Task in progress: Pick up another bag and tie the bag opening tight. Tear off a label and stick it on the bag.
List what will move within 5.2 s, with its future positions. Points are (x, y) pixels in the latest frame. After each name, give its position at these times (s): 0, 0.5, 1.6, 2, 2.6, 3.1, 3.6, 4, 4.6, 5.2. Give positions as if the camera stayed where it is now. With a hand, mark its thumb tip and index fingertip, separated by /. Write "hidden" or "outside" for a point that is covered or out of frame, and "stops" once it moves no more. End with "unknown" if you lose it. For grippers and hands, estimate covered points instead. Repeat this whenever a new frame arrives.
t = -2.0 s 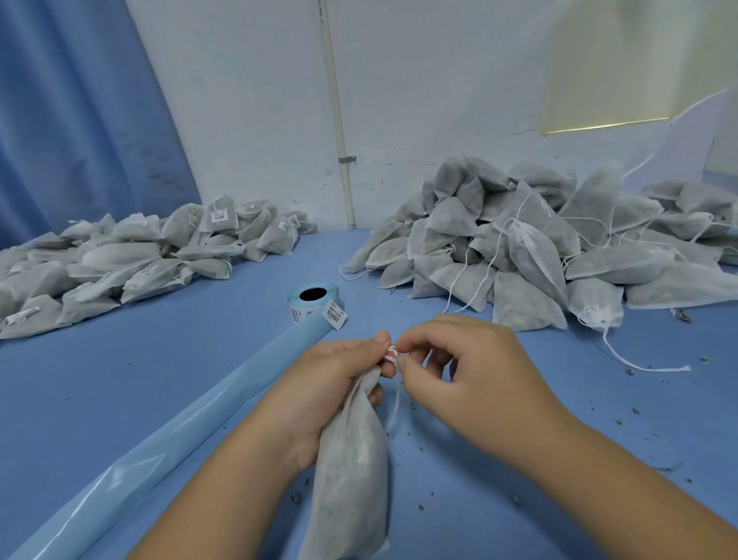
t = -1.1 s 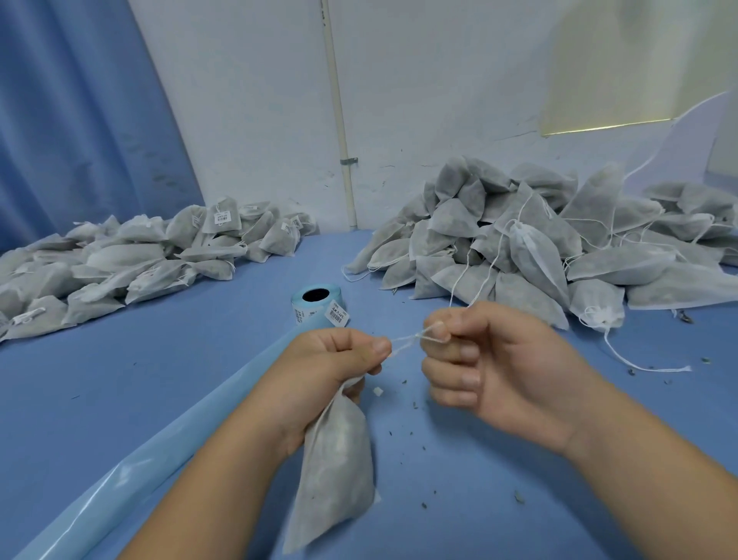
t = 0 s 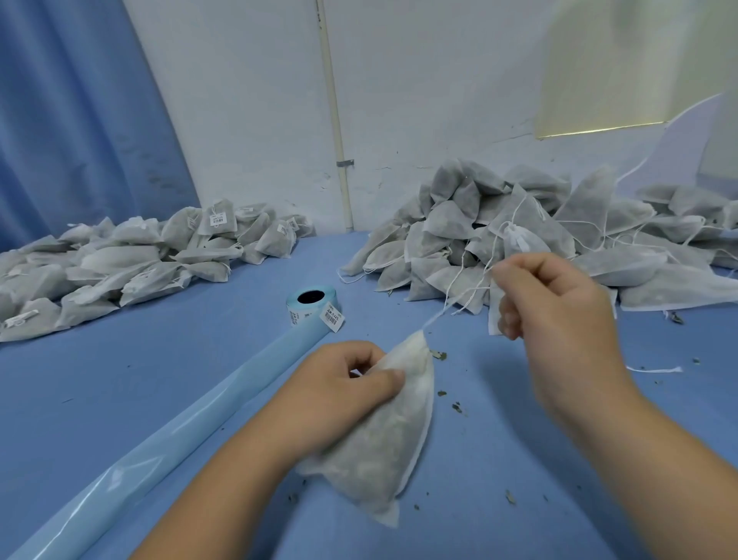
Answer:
white mesh drawstring bag: (381, 433) (375, 375) (390, 404) (375, 388) (366, 386) (278, 346) (269, 346) (282, 350) (291, 349) (366, 388)
white barcode label: (332, 318) (332, 318) (332, 318) (332, 318) (332, 318) (332, 318) (332, 318) (332, 316) (345, 312) (382, 373)
left hand: (409, 370)/(393, 390) (364, 334)/(373, 347) (374, 336)/(362, 362) (366, 332)/(364, 357) (370, 350)/(370, 355) (257, 318)/(265, 317) (246, 321)/(259, 324) (258, 320)/(267, 322) (272, 318)/(277, 319) (380, 355)/(375, 355)
right hand: (492, 271)/(497, 282) (387, 376)/(377, 374) (409, 362)/(413, 368) (388, 386)/(385, 378) (400, 366)/(367, 364) (389, 374)/(358, 383) (353, 307)/(353, 307) (349, 314)/(344, 305) (365, 314)/(359, 299) (382, 371)/(371, 318)

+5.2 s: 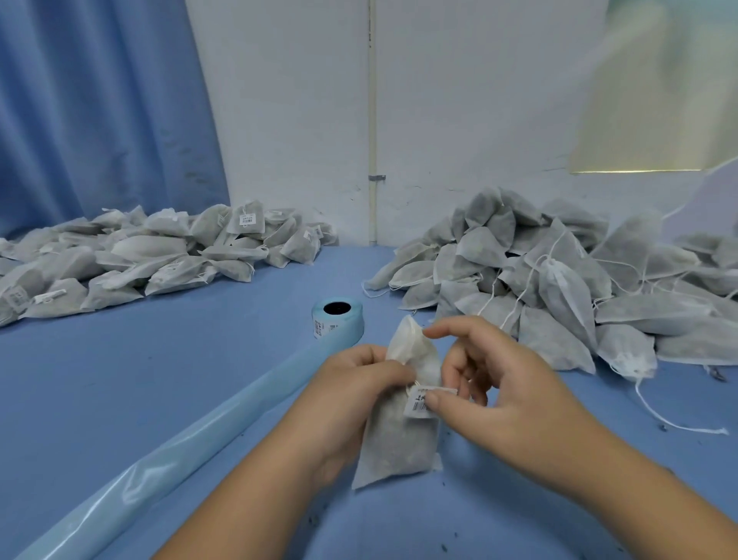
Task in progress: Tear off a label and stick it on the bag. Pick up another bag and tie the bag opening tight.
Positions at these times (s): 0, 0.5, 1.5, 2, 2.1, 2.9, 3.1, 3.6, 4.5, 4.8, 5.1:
white mesh drawstring bag: (401, 413) (417, 425) (416, 382) (338, 337) (303, 310) (217, 225) stops
white mesh drawstring bag: (482, 248) (482, 248) (482, 248) (482, 248) (482, 248) (482, 248) (482, 248) (473, 247) (386, 368) (384, 408) (385, 418)
white barcode label: (427, 402) (433, 405) (417, 359) (328, 308) (293, 283) (229, 228) stops
left hand: (416, 380)/(412, 379) (437, 388)/(438, 380) (407, 347)/(408, 357) (275, 319)/(286, 320) (252, 321)/(269, 315) (352, 334)/(358, 338) (358, 334)/(366, 340) (370, 334)/(379, 342) (404, 345)/(398, 348) (370, 382)/(397, 375) (381, 380)/(396, 384)
right hand: (422, 398)/(418, 343) (428, 403)/(421, 338) (425, 374)/(412, 396) (297, 323)/(301, 340) (258, 289)/(264, 302) (435, 314)/(428, 309) (471, 274)/(488, 261) (459, 259)/(467, 240) (397, 437)/(378, 387) (453, 360)/(465, 300) (445, 370)/(444, 411)

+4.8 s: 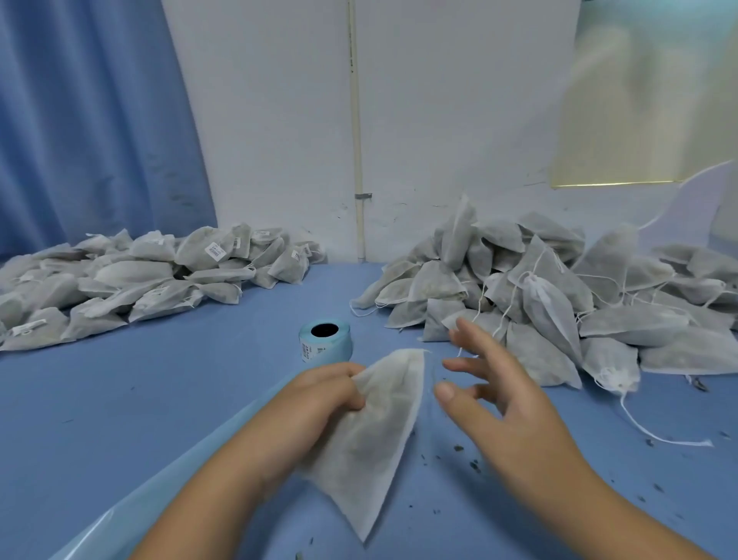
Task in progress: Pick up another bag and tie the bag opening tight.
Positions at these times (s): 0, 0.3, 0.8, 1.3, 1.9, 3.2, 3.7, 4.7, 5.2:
white mesh drawstring bag: (369, 439) (371, 449) (428, 463) (385, 491) (390, 525) (360, 529) (357, 524) (364, 527) (362, 529)
left hand: (355, 411)/(382, 402) (367, 408)/(382, 411) (460, 427)/(455, 448) (408, 362)/(438, 390) (441, 424)/(450, 463) (428, 441)/(425, 472) (434, 418)/(421, 439) (427, 404)/(413, 435) (435, 404)/(427, 434)
right hand: (437, 387)/(447, 325) (430, 396)/(430, 438) (444, 381)/(444, 412) (430, 396)/(432, 415) (437, 404)/(432, 421) (424, 449)/(432, 461) (430, 438)/(425, 446) (420, 415)/(437, 411) (428, 417)/(427, 406)

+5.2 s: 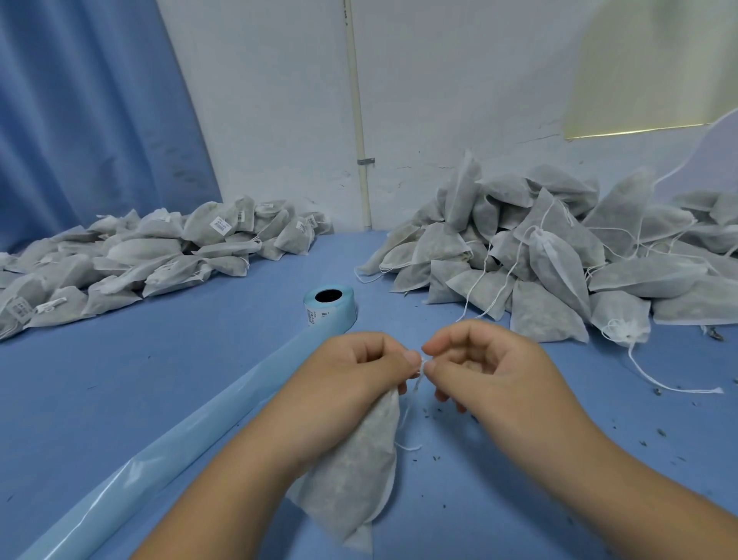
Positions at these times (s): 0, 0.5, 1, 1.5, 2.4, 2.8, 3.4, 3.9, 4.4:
white mesh drawstring bag: (355, 468) (357, 468) (367, 480) (388, 473) (390, 472) (411, 475) (387, 474) (377, 470) (364, 473)
left hand: (428, 353)/(419, 382) (426, 354)/(417, 385) (427, 347)/(415, 369) (422, 331)/(422, 357) (422, 336)/(421, 366) (431, 334)/(432, 362) (437, 352)/(424, 381) (428, 369)/(421, 384) (428, 368)/(430, 395)
right hand: (423, 367)/(421, 356) (415, 382)/(412, 367) (415, 377)/(416, 342) (429, 366)/(434, 344) (409, 364)/(424, 375) (433, 341)/(433, 362) (436, 343)/(439, 371) (432, 353)/(438, 356) (429, 366)/(426, 382)

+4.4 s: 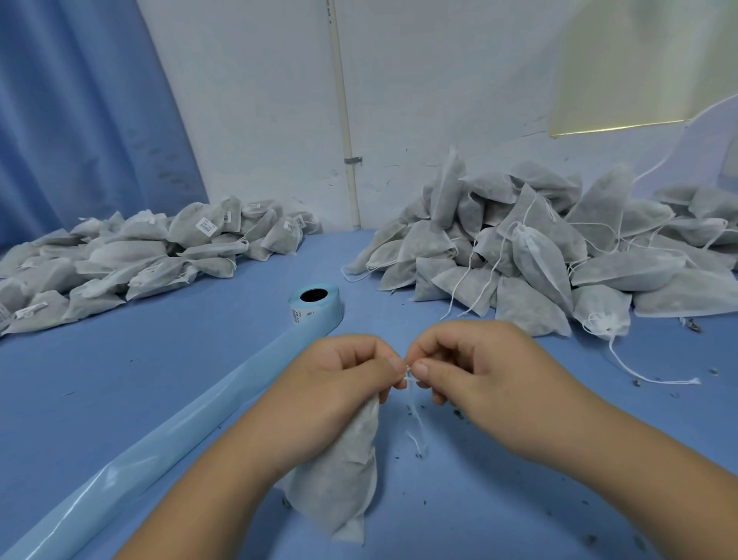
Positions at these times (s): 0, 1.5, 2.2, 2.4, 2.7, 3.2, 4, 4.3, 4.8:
white mesh drawstring bag: (341, 471) (355, 465) (337, 464) (335, 459) (327, 447) (356, 437) (359, 392) (257, 348) (281, 366)
left hand: (405, 364)/(407, 391) (408, 357)/(388, 381) (400, 352)/(401, 372) (405, 341)/(395, 365) (387, 340)/(379, 367) (394, 390)/(382, 406) (377, 351)/(378, 359) (249, 318)/(258, 322) (276, 331)/(274, 341)
right hand: (408, 362)/(404, 379) (411, 367)/(402, 377) (450, 314)/(450, 324) (442, 329)/(456, 345) (449, 330)/(482, 343) (477, 293)/(496, 308) (393, 394)/(367, 369) (375, 395)/(356, 381) (359, 290)/(316, 280)

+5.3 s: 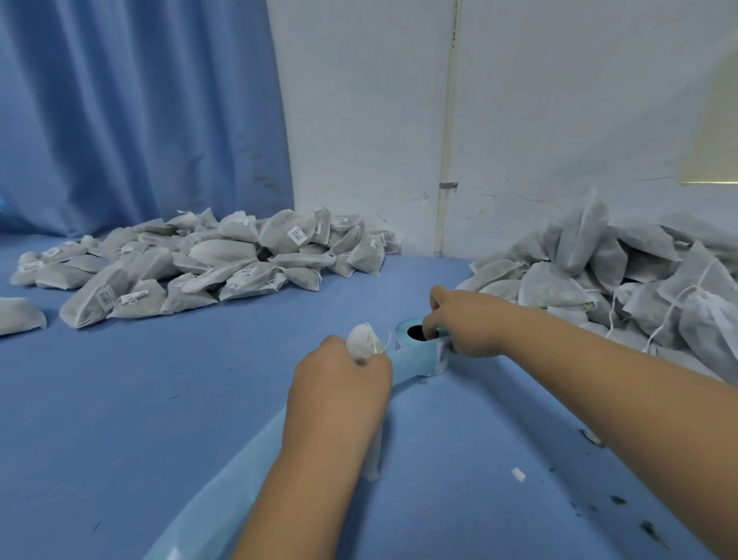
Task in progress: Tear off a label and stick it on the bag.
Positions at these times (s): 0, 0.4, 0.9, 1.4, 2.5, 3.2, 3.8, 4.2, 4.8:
white mesh drawstring bag: (371, 398) (360, 419) (357, 449) (360, 451) (427, 404) (418, 404) (420, 403) (419, 403) (495, 416)
blue label roll with trailing backing strip: (421, 344) (429, 347) (431, 348) (429, 348) (436, 344) (437, 346) (434, 346) (434, 346) hidden
white barcode label: (441, 357) (445, 358) (442, 363) (437, 364) hidden hidden (452, 374) (454, 374) (624, 397)
left hand: (360, 342)/(350, 366) (351, 355)/(341, 378) (355, 386)/(352, 401) (356, 389)/(353, 406) (418, 372)/(424, 375) (416, 373)/(424, 378) (414, 371)/(417, 375) (412, 374)/(413, 376) (495, 381)/(492, 361)
right hand: (452, 338)/(429, 340) (458, 340)/(432, 336) (433, 368)/(460, 377) (438, 368)/(452, 380) (437, 363)/(447, 363) (437, 368)/(445, 380) (436, 370)/(446, 376) (452, 374)/(452, 382) (609, 405)/(609, 387)

